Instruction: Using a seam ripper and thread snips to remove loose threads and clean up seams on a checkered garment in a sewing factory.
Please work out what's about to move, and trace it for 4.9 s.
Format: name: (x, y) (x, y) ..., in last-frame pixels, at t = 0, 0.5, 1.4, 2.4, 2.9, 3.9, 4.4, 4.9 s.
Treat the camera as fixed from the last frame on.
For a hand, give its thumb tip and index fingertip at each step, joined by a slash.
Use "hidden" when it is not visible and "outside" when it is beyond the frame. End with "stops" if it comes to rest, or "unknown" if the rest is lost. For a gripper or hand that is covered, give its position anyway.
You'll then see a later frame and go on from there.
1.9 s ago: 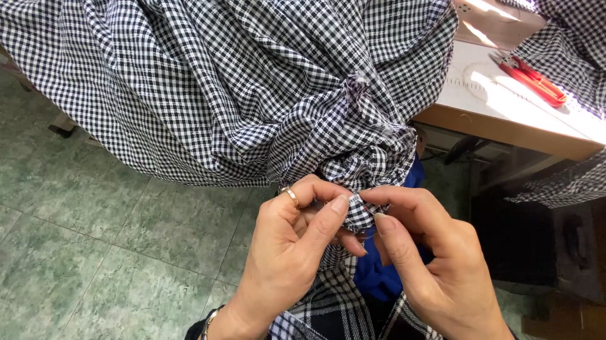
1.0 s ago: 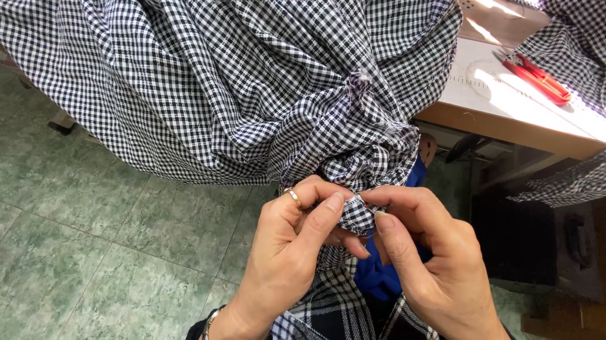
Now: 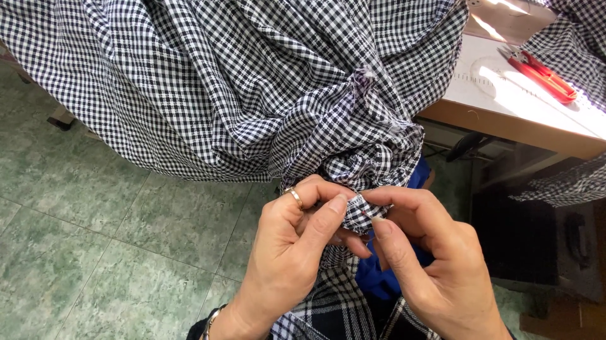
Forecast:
left hand: (342, 198)/(358, 207) (349, 205)/(356, 214) (347, 205)/(357, 215) (356, 206)/(357, 219) (337, 195)/(354, 197) (338, 197)/(355, 198) (339, 200)/(356, 201) (359, 210)/(351, 211)
right hand: (378, 227)/(368, 200) (378, 225)/(366, 203) (375, 226)/(367, 204) (368, 215)/(362, 205) (400, 205)/(379, 186) (375, 216)/(364, 194) (376, 214)/(365, 195) (371, 205)/(363, 197)

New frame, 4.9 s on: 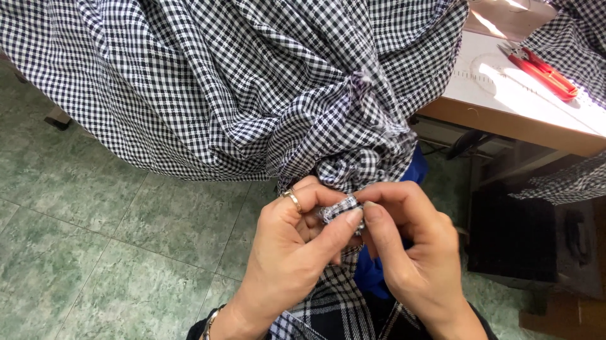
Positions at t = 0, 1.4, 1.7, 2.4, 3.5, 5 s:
blue-handled seam ripper: hidden (430, 227) (409, 235) (404, 237) (419, 221) (434, 217)
left hand: (357, 213)/(349, 214) (355, 220)/(353, 221) (358, 225)/(358, 220) (359, 227)/(359, 223) (375, 232)/(349, 185) (357, 217)/(365, 213)
right hand: (369, 209)/(361, 200) (376, 224)/(381, 220) (377, 232)/(386, 229) (364, 241)/(347, 203) (378, 218)/(387, 219) (397, 210)/(401, 194)

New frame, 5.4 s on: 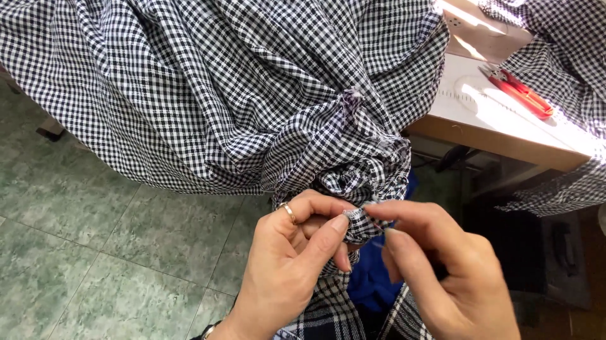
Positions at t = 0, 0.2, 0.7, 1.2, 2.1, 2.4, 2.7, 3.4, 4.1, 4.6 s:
blue-handled seam ripper: hidden hidden hidden hidden hidden hidden (402, 232) (437, 213) (414, 230) (410, 234)
left hand: (345, 220)/(357, 217) (343, 219)/(354, 217) (344, 221)/(352, 218) (347, 221)/(353, 226) (362, 234)/(356, 232) (354, 224)/(348, 226) (354, 226)/(353, 227) (342, 225)/(355, 212) (347, 226)/(352, 222) (345, 222)/(352, 223)
right hand: (395, 236)/(372, 211) (387, 234)/(367, 208) (381, 234)/(365, 208) (380, 236)/(365, 213) (373, 220)/(364, 218) (407, 215)/(398, 213) (356, 231)/(355, 206) (407, 198)/(419, 211) (362, 224)/(364, 222) (377, 229)/(385, 236)

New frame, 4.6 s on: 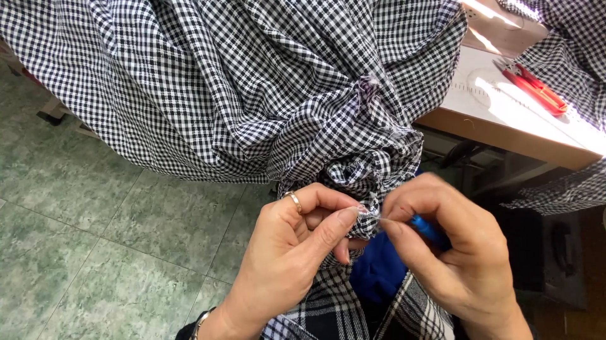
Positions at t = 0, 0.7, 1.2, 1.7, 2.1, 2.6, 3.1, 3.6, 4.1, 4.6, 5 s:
blue-handled seam ripper: (423, 228) (488, 197) (429, 227) (445, 224) (416, 222) (442, 230) (427, 230) (420, 231) (415, 230) (410, 228) (427, 223)
left hand: (356, 214)/(363, 215) (347, 208)/(356, 211) (356, 217)/(358, 209) (352, 215)/(353, 218) (355, 221)/(357, 219) (354, 219)/(355, 218) (346, 206)/(348, 215) (313, 188)/(320, 193) (349, 255)/(342, 197) (357, 224)/(351, 224) (347, 196)/(342, 207)
right hand: (389, 221)/(397, 228) (449, 186)/(463, 190) (381, 226)/(377, 185) (397, 211)/(401, 189) (376, 211)/(376, 217) (389, 216)/(386, 196) (383, 224)/(389, 223) (376, 229)/(383, 233) (372, 230)/(378, 231) (369, 230)/(375, 231) (380, 221)/(390, 226)

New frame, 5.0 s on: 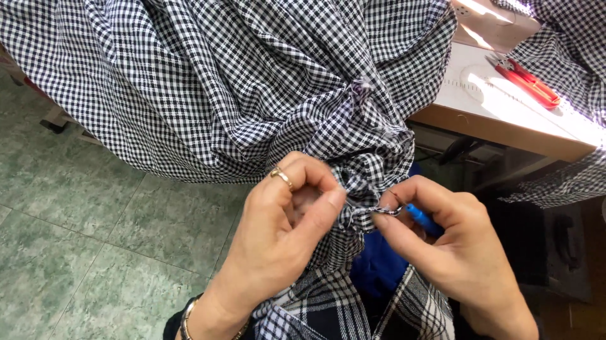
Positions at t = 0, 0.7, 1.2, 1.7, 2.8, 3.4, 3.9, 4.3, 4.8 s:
blue-handled seam ripper: (421, 218) (418, 211) (423, 209) (378, 216) (375, 216) (371, 215) hidden hidden hidden
left hand: (340, 193)/(335, 205) (361, 213)/(360, 212) (357, 211)/(359, 212) (356, 211)/(364, 211) (357, 212)/(362, 214) (355, 211)/(362, 213) (353, 210)/(358, 213) (356, 213)/(361, 215) (354, 214)/(359, 220)
right hand: (375, 218)/(385, 222) (381, 202)/(385, 216) (431, 214)/(406, 183) (390, 231)/(375, 204) (388, 232)/(373, 207) (383, 229)/(371, 206) (378, 227)/(369, 210) (388, 227)/(370, 208) (383, 231)/(368, 209)

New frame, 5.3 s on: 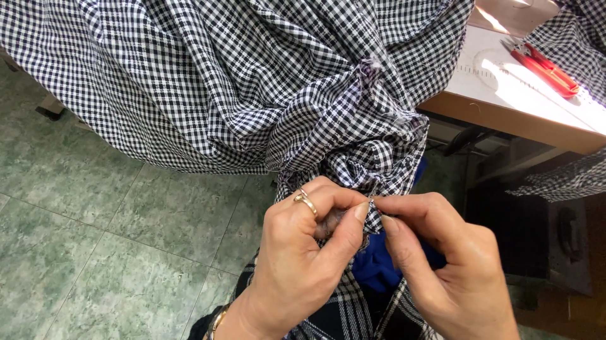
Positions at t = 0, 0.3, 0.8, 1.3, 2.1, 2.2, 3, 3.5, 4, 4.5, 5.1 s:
left hand: (365, 207)/(367, 216) (363, 208)/(367, 218) (367, 212)/(372, 217) (377, 228)/(380, 234) (355, 207)/(351, 216) (348, 201)/(351, 206) (333, 191)/(345, 202) (359, 227)/(354, 203) (322, 193)/(320, 202) (357, 215)/(354, 225) (354, 208)/(351, 218)
right hand: (388, 228)/(378, 207) (387, 228)/(377, 210) (386, 225)/(383, 217) (386, 218)/(388, 227) (385, 220)/(397, 232) (386, 221)/(396, 231) (387, 230)/(396, 241) stops

